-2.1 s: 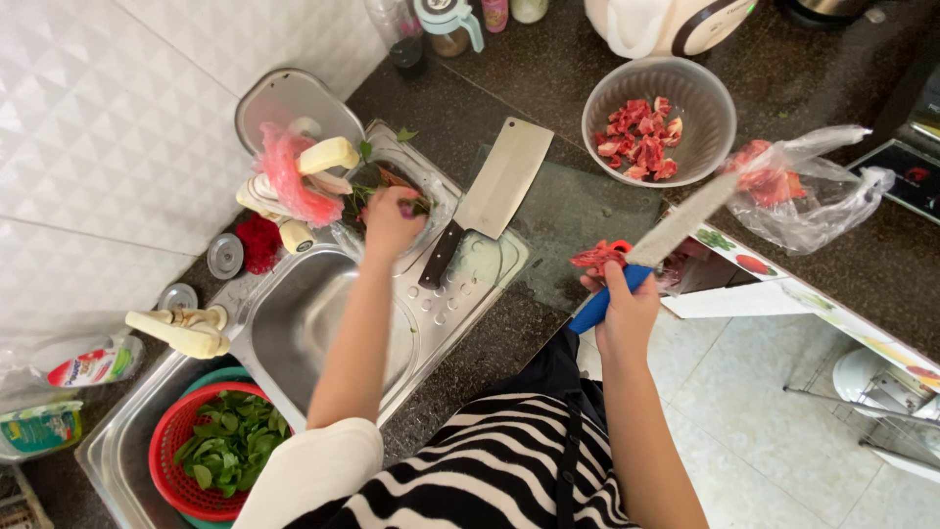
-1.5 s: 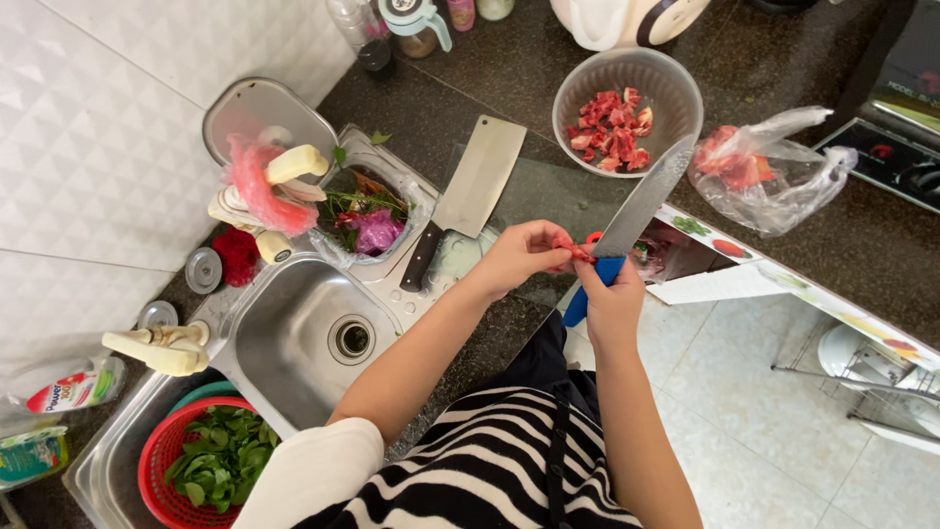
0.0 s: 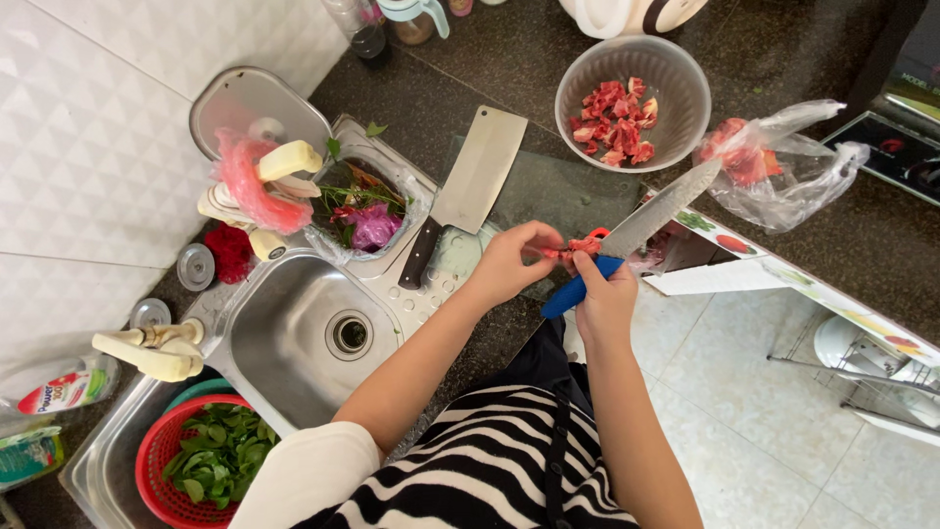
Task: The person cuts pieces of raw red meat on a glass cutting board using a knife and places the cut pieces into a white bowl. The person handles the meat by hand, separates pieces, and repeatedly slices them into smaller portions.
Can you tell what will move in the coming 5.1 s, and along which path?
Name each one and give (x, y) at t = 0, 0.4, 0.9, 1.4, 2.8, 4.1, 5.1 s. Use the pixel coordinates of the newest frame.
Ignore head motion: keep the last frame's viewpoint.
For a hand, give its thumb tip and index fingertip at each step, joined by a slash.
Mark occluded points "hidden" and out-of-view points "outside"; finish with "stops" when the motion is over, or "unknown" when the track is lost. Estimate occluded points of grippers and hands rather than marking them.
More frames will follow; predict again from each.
blue-handled knife: (630, 238) (631, 235) (635, 239) (633, 237) (638, 238) (621, 246) (652, 242)
left hand: (557, 262)/(556, 246) (563, 257)/(559, 248) (565, 240)/(566, 242) (558, 237)/(570, 243) (543, 239)/(559, 241) (542, 238)/(541, 246) (570, 259)/(577, 239)
right hand: (581, 255)/(586, 246) (580, 252)/(583, 245) (586, 250)/(589, 244) (585, 250)/(588, 241) (593, 247)/(597, 237) (581, 252)/(581, 245) (602, 252)/(603, 242)

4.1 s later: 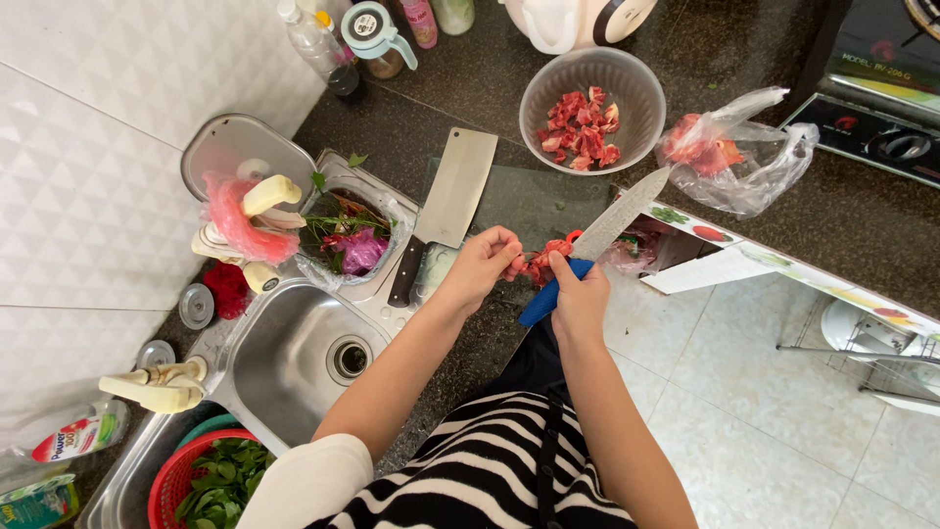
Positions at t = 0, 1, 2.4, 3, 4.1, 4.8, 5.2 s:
blue-handled knife: (595, 244) (621, 236) (635, 242) (626, 243) (609, 248) (615, 253) (643, 251)
ragged piece of raw red meat: (539, 262) (561, 250) (571, 251) (566, 253) (555, 253) (557, 253) (581, 247)
left hand: (518, 243)/(518, 251) (543, 260)/(548, 241) (534, 241)/(534, 246) (547, 254)/(538, 259) (540, 253)/(536, 261) (517, 244)/(508, 253) (528, 241)/(537, 239)
right hand: (557, 253)/(558, 247) (574, 251)/(575, 241) (586, 248)/(590, 244) (576, 253)/(581, 247) (562, 259)/(572, 254) (566, 258)/(572, 254) (595, 251)/(601, 244)

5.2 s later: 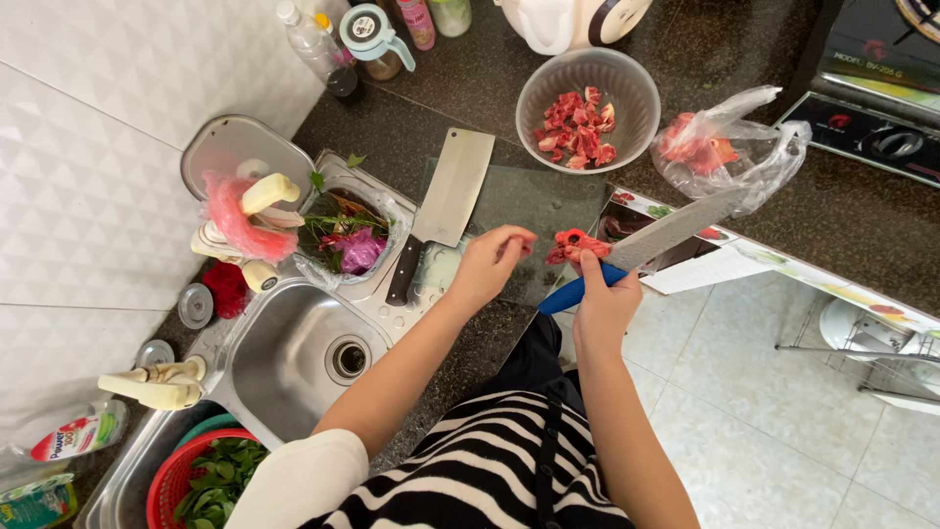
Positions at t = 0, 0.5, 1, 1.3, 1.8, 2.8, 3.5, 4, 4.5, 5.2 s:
blue-handled knife: (637, 250) (616, 250) (613, 248) (616, 249) (610, 248) (562, 260) (539, 237) stops
ragged piece of raw red meat: (576, 247) (564, 252) (555, 250) (554, 250) (552, 247) (525, 252) (509, 248) (503, 241) (505, 232) (509, 232)
left hand: (524, 241)/(533, 239) (546, 250)/(543, 246) (535, 241)/(542, 246) (530, 243)/(538, 248) (520, 235)/(525, 239) (514, 231)/(519, 240) (505, 235)/(511, 242) (512, 241)/(513, 248) (509, 239)/(513, 225) (512, 235)/(513, 227)
right hand: (589, 250)/(596, 244) (568, 258)/(573, 251) (566, 258)/(572, 252) (569, 257)/(576, 251) (566, 254)/(571, 248) (548, 265)/(549, 271) (532, 259)/(534, 236) (508, 250)/(514, 244) (525, 239)/(523, 242) (542, 238)/(535, 241)

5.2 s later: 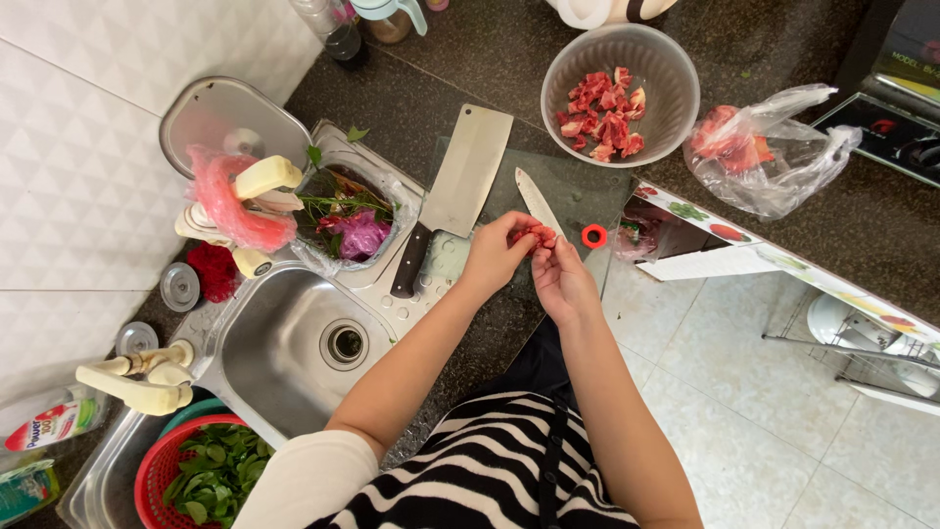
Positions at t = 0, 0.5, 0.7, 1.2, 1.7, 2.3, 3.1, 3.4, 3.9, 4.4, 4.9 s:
ragged piece of raw red meat: (535, 234) (524, 231) (519, 228) (500, 217) (524, 257) (513, 266) (499, 277) stops
left hand: (535, 234)/(536, 225) (526, 227)/(530, 222) (520, 223)/(524, 217) (500, 211)/(503, 203) (528, 248)/(531, 236) (475, 298)/(478, 293) (326, 360)/(324, 348) (313, 355)/(322, 337) (340, 365)/(338, 315) (344, 365)/(338, 320) (308, 357)/(298, 334)
right hand: (562, 236)/(555, 238) (561, 249)/(557, 261) (565, 254)/(558, 266) (604, 250)/(588, 255) (603, 257)/(586, 245) (490, 309)/(484, 261) (430, 314)/(420, 305) (393, 342)/(382, 329) (350, 364)/(343, 357) (371, 346)/(370, 339) (386, 259)/(374, 240)

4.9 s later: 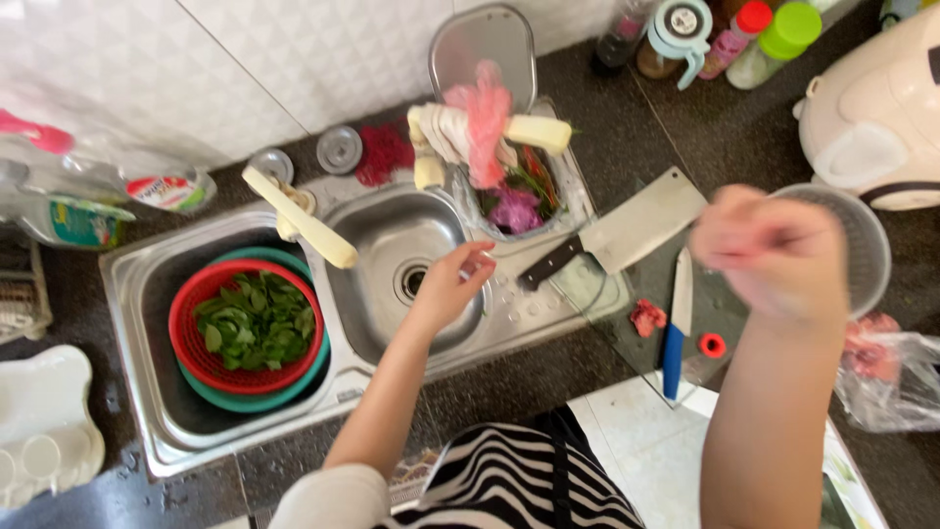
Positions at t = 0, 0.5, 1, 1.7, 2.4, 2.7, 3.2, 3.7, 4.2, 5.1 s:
blue-handled knife: (680, 320) (680, 320) (680, 320) (697, 353) (660, 352) (658, 339) (673, 315) (660, 331) (694, 344) (662, 322)
ragged piece of raw red meat: (648, 316) (648, 316) (648, 316) (676, 314) (688, 302) (692, 299) (701, 294) (684, 299) (708, 294) hidden
left hand: (490, 270)/(491, 246) (476, 280)/(477, 266) (632, 310)/(638, 297) (687, 322)/(670, 312) (684, 303)/(684, 295) (683, 303)/(680, 297) (693, 296)/(687, 292) (682, 293)/(684, 295) (694, 305)/(706, 291) (939, 320)/outside
right hand: (703, 257)/(700, 235) (580, 231)/(578, 227) (690, 340)/(720, 334) (694, 383)/(699, 383) (671, 381)/(696, 355) (666, 371)/(693, 346) (674, 342)/(712, 316) (673, 352)/(706, 327) (691, 371)/(726, 356) (931, 419)/outside

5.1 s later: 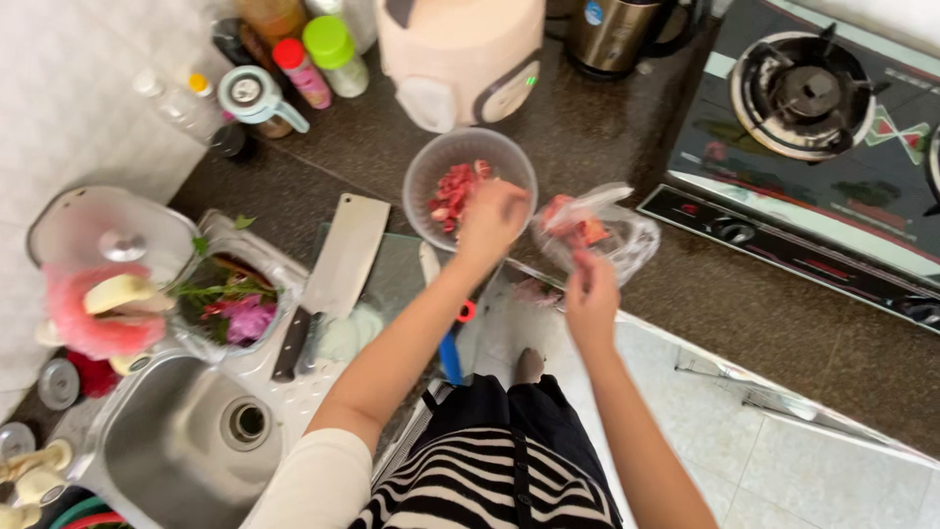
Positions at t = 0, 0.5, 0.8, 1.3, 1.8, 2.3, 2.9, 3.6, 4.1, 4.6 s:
blue-handled knife: (439, 310) (439, 310) (439, 310) (439, 310) (439, 310) (439, 310) (463, 315) (475, 318) (470, 336) (454, 348)
flat slab of raw red meat: hidden hidden hidden (633, 219) (622, 225) (461, 315) (360, 336) (391, 322) stops
clear plastic bag of meat: (598, 235) (616, 215) (611, 212) (598, 215) (599, 226) stops
left hand: (522, 206)/(520, 196) (608, 208)/(610, 198) (594, 206)/(601, 179) (591, 208)/(603, 179) (613, 233)/(600, 211) (451, 310)/(447, 302) (364, 342)/(354, 335) (390, 346)/(390, 322) (393, 351)/(380, 328) (393, 337)/(384, 328)
right hand: (574, 276)/(573, 259) (612, 226)/(632, 202) (599, 222)/(624, 197) (636, 212)/(635, 207) (623, 232)/(618, 217) (470, 306)/(467, 311) (423, 353)/(431, 343) (439, 362)/(448, 340) (432, 375)/(437, 357) (417, 394)/(422, 361)

